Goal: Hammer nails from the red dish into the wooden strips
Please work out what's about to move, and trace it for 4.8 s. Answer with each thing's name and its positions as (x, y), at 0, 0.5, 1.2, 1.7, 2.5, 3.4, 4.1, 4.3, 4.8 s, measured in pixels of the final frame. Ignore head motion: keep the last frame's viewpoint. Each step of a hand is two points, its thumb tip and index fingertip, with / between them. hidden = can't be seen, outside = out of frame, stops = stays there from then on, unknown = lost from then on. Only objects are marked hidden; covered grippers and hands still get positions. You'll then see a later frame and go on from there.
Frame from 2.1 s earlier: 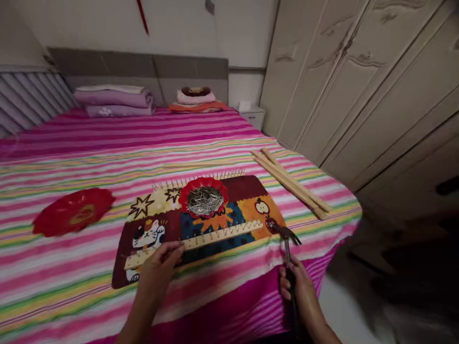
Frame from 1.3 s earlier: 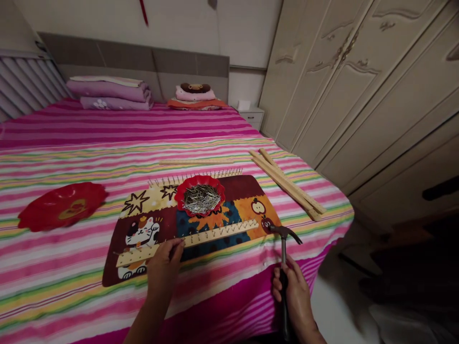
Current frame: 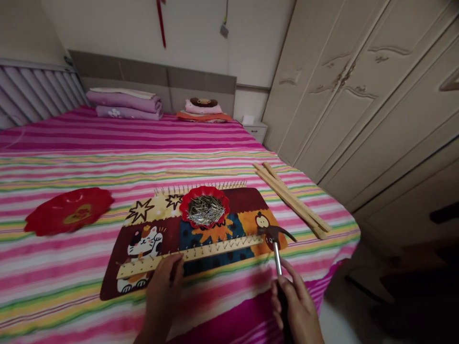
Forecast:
claw hammer with black grip: (278, 263) (286, 270) (286, 269) (286, 274) (286, 273) (286, 274) (276, 273) (223, 275) (200, 273)
small steel nail: hidden (203, 210) (199, 214) (172, 243) (170, 271) (174, 256) (180, 256) stops
left hand: (182, 261)/(182, 256) (201, 213)/(205, 214) (200, 212)/(198, 214) (169, 245)/(168, 239) (169, 277)/(164, 273) (175, 259)/(172, 256) (179, 258)/(180, 261) stops
right hand: (280, 273)/(281, 258) (287, 277)/(286, 270) (287, 277)/(285, 269) (285, 279)/(285, 270) (285, 280)/(285, 270) (285, 280)/(285, 272) (276, 289)/(274, 266) (233, 297)/(224, 271) (207, 293)/(196, 265)

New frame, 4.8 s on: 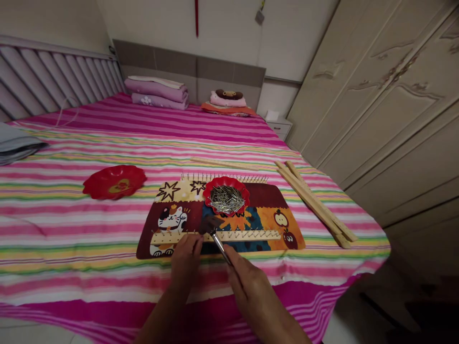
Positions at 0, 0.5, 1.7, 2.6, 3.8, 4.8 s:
claw hammer with black grip: (223, 251) hidden (307, 277) (307, 280) (311, 281) (217, 253)
small steel nail: hidden hidden (217, 198) (187, 242) (194, 234) (195, 235)
left hand: (200, 238)/(202, 242) (200, 239)/(199, 237) (219, 197)/(216, 199) (188, 248)/(184, 243) (193, 237)/(193, 237) (193, 239)/(195, 242)

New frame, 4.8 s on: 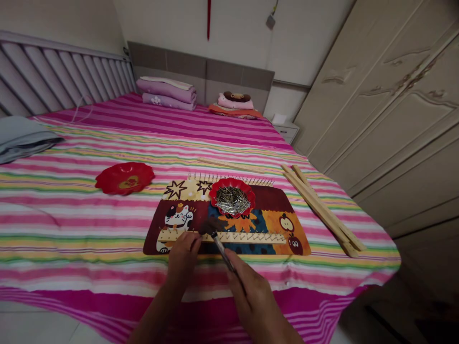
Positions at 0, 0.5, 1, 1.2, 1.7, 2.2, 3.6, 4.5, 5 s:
claw hammer with black grip: (224, 253) (311, 269) (308, 276) (307, 275) (307, 275) (307, 275) (308, 279) (309, 283) (313, 286)
small steel nail: hidden hidden hidden hidden hidden (213, 206) (191, 233) stops
left hand: (200, 238)/(201, 241) (197, 235)/(198, 232) (221, 202)/(219, 204) (222, 199)/(217, 199) (223, 200)/(222, 204) (213, 209)/(209, 209) (194, 237)/(190, 232) (187, 236)/(188, 236) (190, 236)/(188, 239)
right hand: (234, 275)/(224, 249) (311, 275)/(310, 264) (309, 285)/(307, 274) (308, 284)/(306, 275) (309, 284)/(306, 273) (306, 283)/(305, 276) (305, 286)/(305, 277) (308, 288)/(307, 278) (313, 293)/(313, 281)

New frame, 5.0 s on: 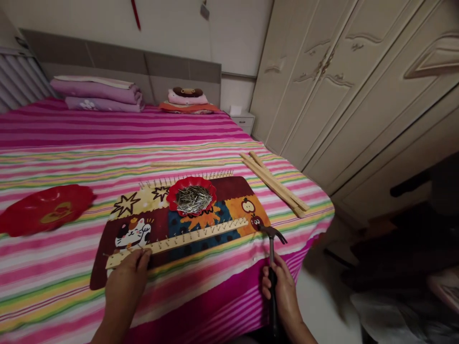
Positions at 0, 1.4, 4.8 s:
claw hammer with black grip: (272, 255) (196, 258) (261, 273)
wooden strip studded with nails: (181, 240) (207, 235) (207, 235)
small steel nail: (150, 249) (179, 246) hidden
left hand: (147, 252)/(147, 255) (177, 251)/(180, 252) (164, 249)/(163, 248)
right hand: (271, 261)/(272, 251) (204, 278)/(194, 252) (264, 284)/(262, 271)

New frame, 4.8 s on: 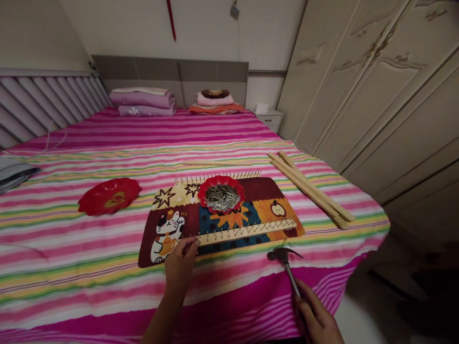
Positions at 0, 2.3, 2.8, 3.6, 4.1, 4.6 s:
claw hammer with black grip: (293, 282) hidden hidden (288, 286) (289, 287) (255, 276)
small steel nail: hidden hidden (217, 197) (183, 242) (191, 240) (191, 240)
left hand: (197, 241)/(196, 240) (217, 202)/(220, 202) (216, 200)/(217, 204) (182, 248)/(181, 242) (190, 243)/(190, 240) (191, 244)/(191, 244)

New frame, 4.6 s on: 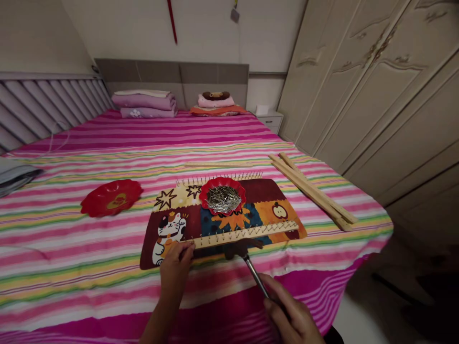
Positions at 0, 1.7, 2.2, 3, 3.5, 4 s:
claw hammer with black grip: (257, 279) hidden hidden (291, 286) (292, 287) (259, 279)
small steel nail: hidden hidden (221, 200) (179, 243) (183, 242) (185, 245)
left hand: (193, 246)/(193, 246) (223, 206)/(225, 208) (221, 200)/(221, 204) (179, 247)/(177, 243) (183, 245)/(181, 243) (185, 249)/(185, 253)

